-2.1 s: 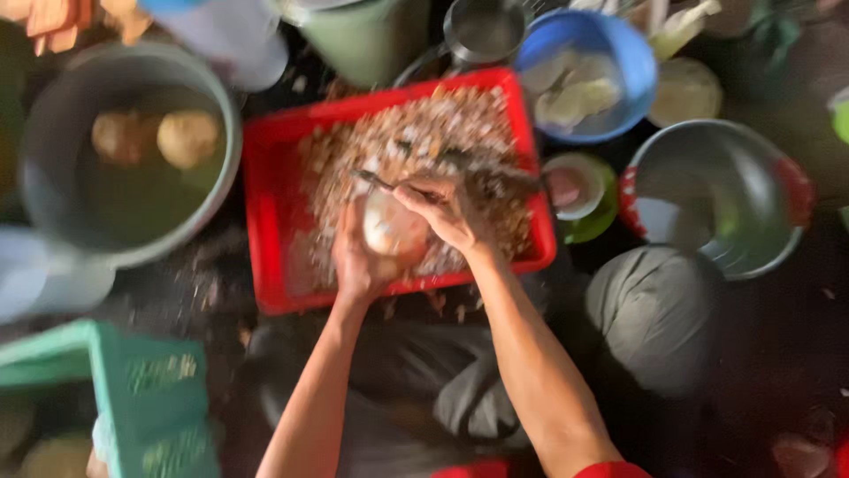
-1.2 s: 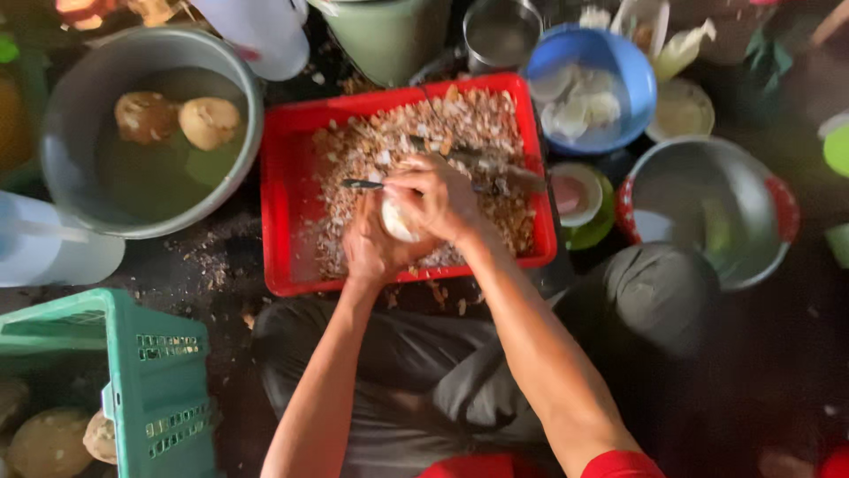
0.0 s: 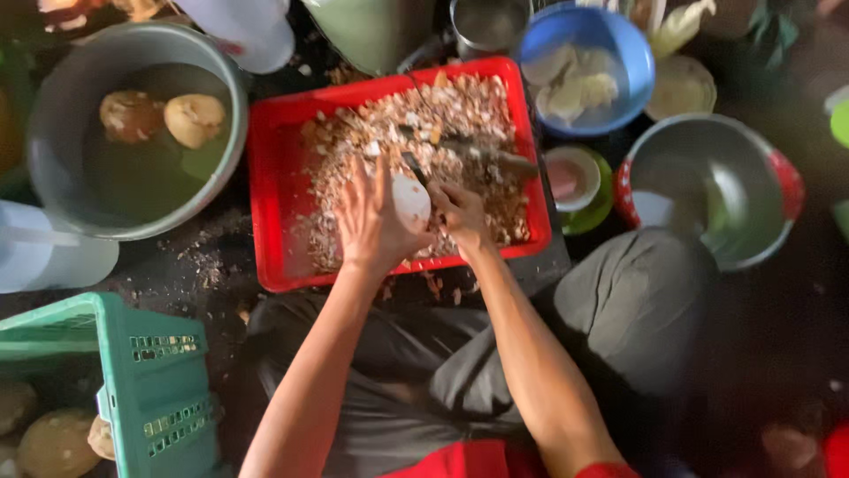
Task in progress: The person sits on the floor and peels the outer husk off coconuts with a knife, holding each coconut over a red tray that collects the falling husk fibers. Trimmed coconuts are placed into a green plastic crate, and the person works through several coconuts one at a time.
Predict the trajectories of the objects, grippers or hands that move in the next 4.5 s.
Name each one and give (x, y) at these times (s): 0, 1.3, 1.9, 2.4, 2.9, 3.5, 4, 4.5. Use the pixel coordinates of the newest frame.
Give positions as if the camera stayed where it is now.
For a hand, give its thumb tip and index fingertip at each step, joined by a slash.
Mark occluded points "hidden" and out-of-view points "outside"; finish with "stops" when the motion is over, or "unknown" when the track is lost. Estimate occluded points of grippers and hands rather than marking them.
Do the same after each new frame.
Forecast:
peeled white coconut: (405, 206) (372, 197) (365, 197) (362, 193) (370, 200) (366, 193) (355, 184) (363, 168)
small peeling knife: (421, 174) (387, 154) (377, 151) (369, 149) (383, 163) (378, 162) (392, 136) (371, 121)
left hand: (426, 240)/(376, 153) (395, 215)/(355, 164) (390, 222)/(347, 158) (382, 208)/(346, 157) (383, 234)/(349, 148) (390, 224)/(334, 141) (385, 198)/(333, 151) (393, 187)/(347, 122)
right hand: (434, 185)/(429, 197) (396, 176)/(391, 167) (384, 197)/(386, 204) (385, 162)/(382, 164) (384, 170)/(389, 178) (386, 186)/(381, 180) (404, 164)/(400, 168) (374, 142)/(372, 149)

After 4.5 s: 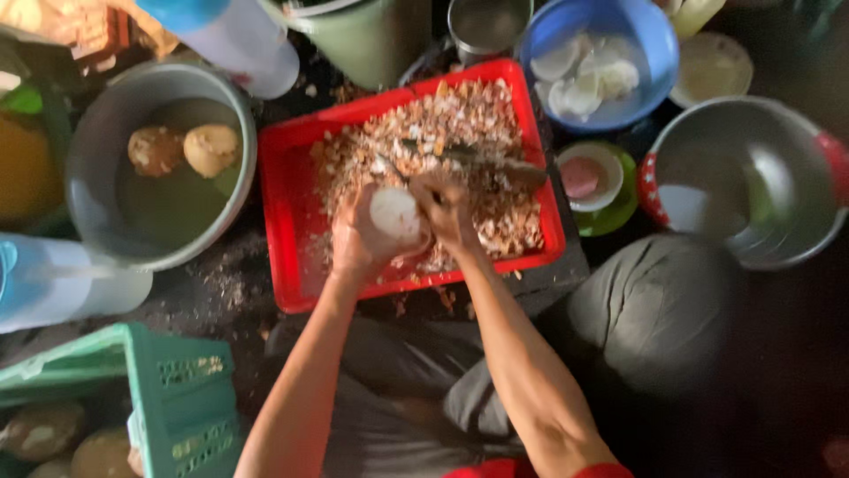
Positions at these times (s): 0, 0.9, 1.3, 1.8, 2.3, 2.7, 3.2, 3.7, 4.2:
peeled white coconut: (394, 218) (393, 220) (417, 218) (408, 213) (408, 214) (400, 219) (406, 223) (419, 213) (398, 217)
small peeling knife: (398, 174) (417, 183) (424, 186) (452, 164) (405, 171) (397, 189) (417, 175) (436, 162) hidden
left hand: (422, 233)/(377, 177) (413, 234)/(379, 184) (434, 227)/(399, 169) (433, 223)/(383, 181) (429, 226)/(386, 174) (427, 243)/(373, 182) (426, 239)/(383, 201) (424, 241)/(414, 179) (418, 222)/(367, 179)
right hand: (402, 193)/(401, 198) (417, 193)/(414, 192) (441, 196)/(436, 208) (466, 179)/(457, 179) (412, 186)/(411, 179) (420, 202)/(424, 196) (427, 191)/(437, 213) (450, 187)/(442, 188) (415, 206)/(414, 197)

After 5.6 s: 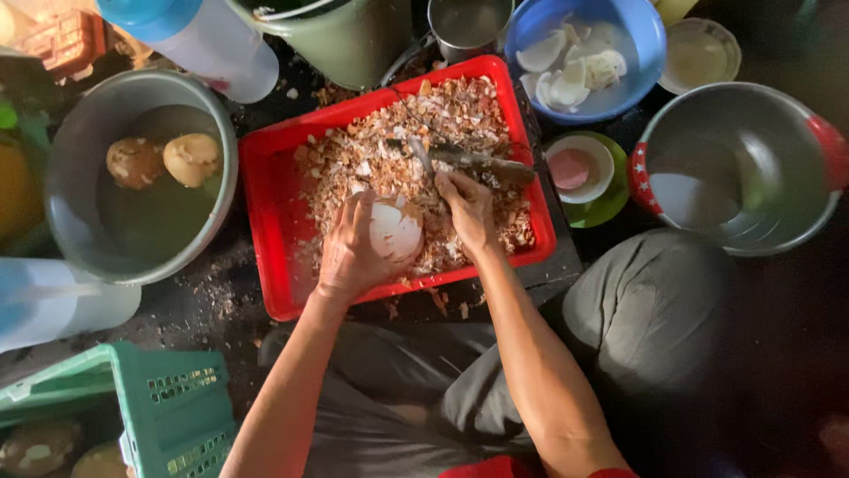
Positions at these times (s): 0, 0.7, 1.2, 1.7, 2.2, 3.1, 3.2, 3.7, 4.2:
peeled white coconut: (391, 234) (374, 242) (382, 241) (384, 242) (371, 248) (377, 243) stops
small peeling knife: (424, 162) (341, 205) (387, 208) (407, 193) (409, 191) (412, 188) (385, 213) (367, 208) (402, 200)
left hand: (411, 251)/(368, 187) (400, 246)/(353, 201) (405, 252)/(354, 205) (403, 273)/(363, 209) (393, 258)/(339, 215) (399, 280)/(346, 200) (403, 251)/(344, 201) (411, 253)/(348, 212) (412, 256)/(358, 219)
right hand: (435, 180)/(431, 183) (373, 211)/(376, 206) (410, 219)/(408, 224) (421, 208)/(415, 216) (361, 229)/(354, 231) (423, 203)/(416, 206) (393, 226)/(396, 229) (382, 229)/(380, 222) (416, 213)/(412, 217)

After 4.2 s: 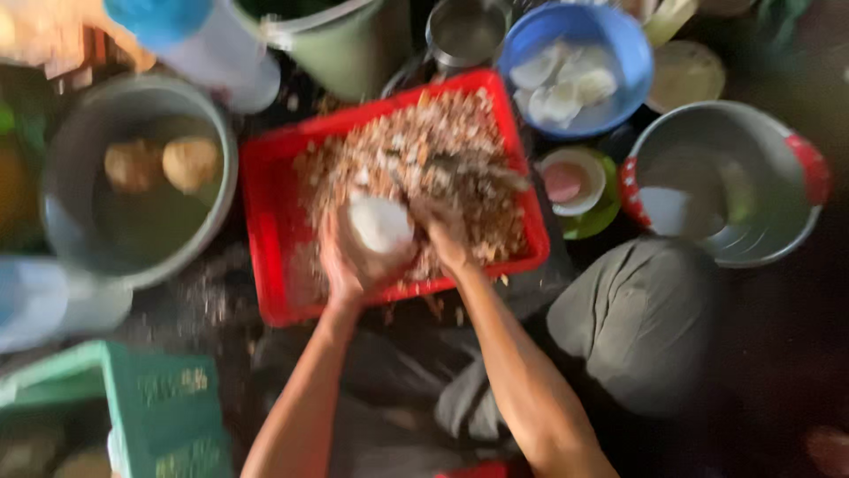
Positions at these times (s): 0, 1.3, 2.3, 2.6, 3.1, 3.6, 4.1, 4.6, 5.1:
peeled white coconut: (379, 230) (398, 233) (384, 234) (387, 230) (396, 236) (388, 233) (321, 217) (287, 222) (216, 216)
small peeling knife: (402, 194) (400, 198) (382, 191) (376, 189) (398, 197) (419, 205) (419, 205) (419, 205) hidden
large dark-bladed knife: (470, 169) (470, 169) (470, 169) (470, 169) (470, 169) (470, 169) (470, 169) (440, 129) (309, 153)
left hand: (412, 245)/(360, 208) (418, 254)/(387, 192) (419, 252)/(376, 207) (418, 251)/(378, 202) (418, 265)/(389, 203) (417, 255)/(363, 200) (259, 219)/(316, 185) (218, 235)/(266, 192) (145, 232)/(184, 192)
right hand: (416, 206)/(412, 211) (420, 217)/(412, 216) (405, 229)/(405, 224) (406, 203)/(408, 198) (430, 208)/(428, 206) (450, 211)/(437, 195) (432, 180)/(422, 152) (468, 161)/(469, 134) (338, 216)/(338, 207)

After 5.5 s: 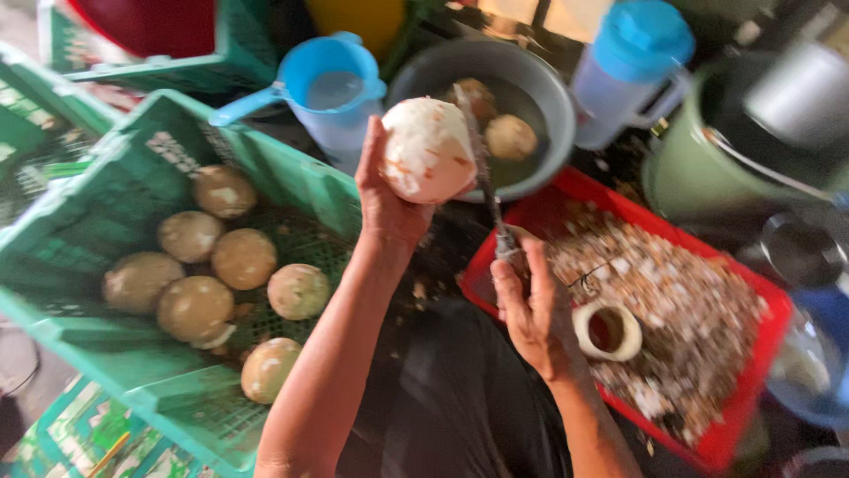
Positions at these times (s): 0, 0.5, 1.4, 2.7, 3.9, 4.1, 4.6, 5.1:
peeled white coconut: (427, 150) (295, 98) (293, 70) (277, 26) (389, 40) (532, 182) (610, 328) (632, 330)
large dark-bladed knife: (487, 186) (306, 83) (274, 71) outside (633, 297) (669, 349) (699, 401) (699, 395)
left hand: (367, 121)/(421, 105) (242, 71)/(283, 61) (241, 25)/(276, 33) outside (390, 11)/outside (486, 163)/(529, 154) (575, 284)/(616, 291) (608, 289)/(631, 288)
right hand: (499, 265)/(502, 241) (345, 159)/(351, 133) (321, 133)/(330, 111) (316, 57)/(324, 40) (623, 356)/(621, 337) (641, 412)/(637, 386) (637, 434)/(649, 415) (637, 415)/(654, 400)

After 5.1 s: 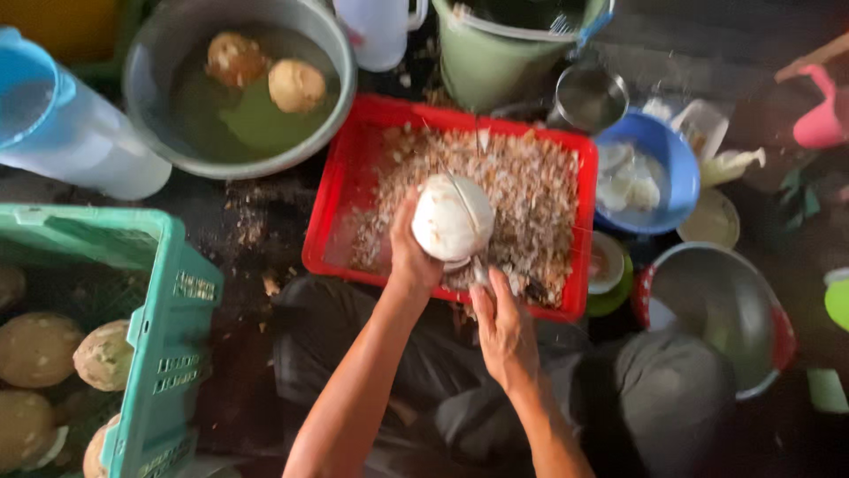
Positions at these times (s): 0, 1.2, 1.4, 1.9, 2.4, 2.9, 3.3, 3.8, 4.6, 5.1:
peeled white coconut: (451, 218) (460, 239) (462, 245) (450, 249) (434, 264) (423, 261) (459, 241) (443, 235) (455, 244) (455, 228)
large dark-bladed knife: (475, 252) (471, 266) (472, 263) (492, 253) (521, 239) stops
white coconut half: hidden hidden hidden hidden (490, 247) (549, 223) (521, 236) (533, 234) (653, 167) (631, 201)
left hand: (412, 189)/(437, 179) (465, 259)/(432, 225) (450, 271)/(437, 230) (451, 252)/(430, 215) (434, 273)/(433, 226) (419, 264)/(428, 230) (484, 252)/(469, 199) (429, 210)/(434, 209) (438, 228)/(435, 210) (437, 222)/(436, 209)
right hand: (477, 293)/(491, 272) (470, 288)/(475, 275) (484, 286)/(470, 289) (528, 259)/(548, 227) (497, 248)/(497, 215) (552, 218)/(561, 194) (525, 219)/(521, 201) (546, 199)/(540, 197) (680, 163)/(688, 159) (467, 218)/(465, 197)

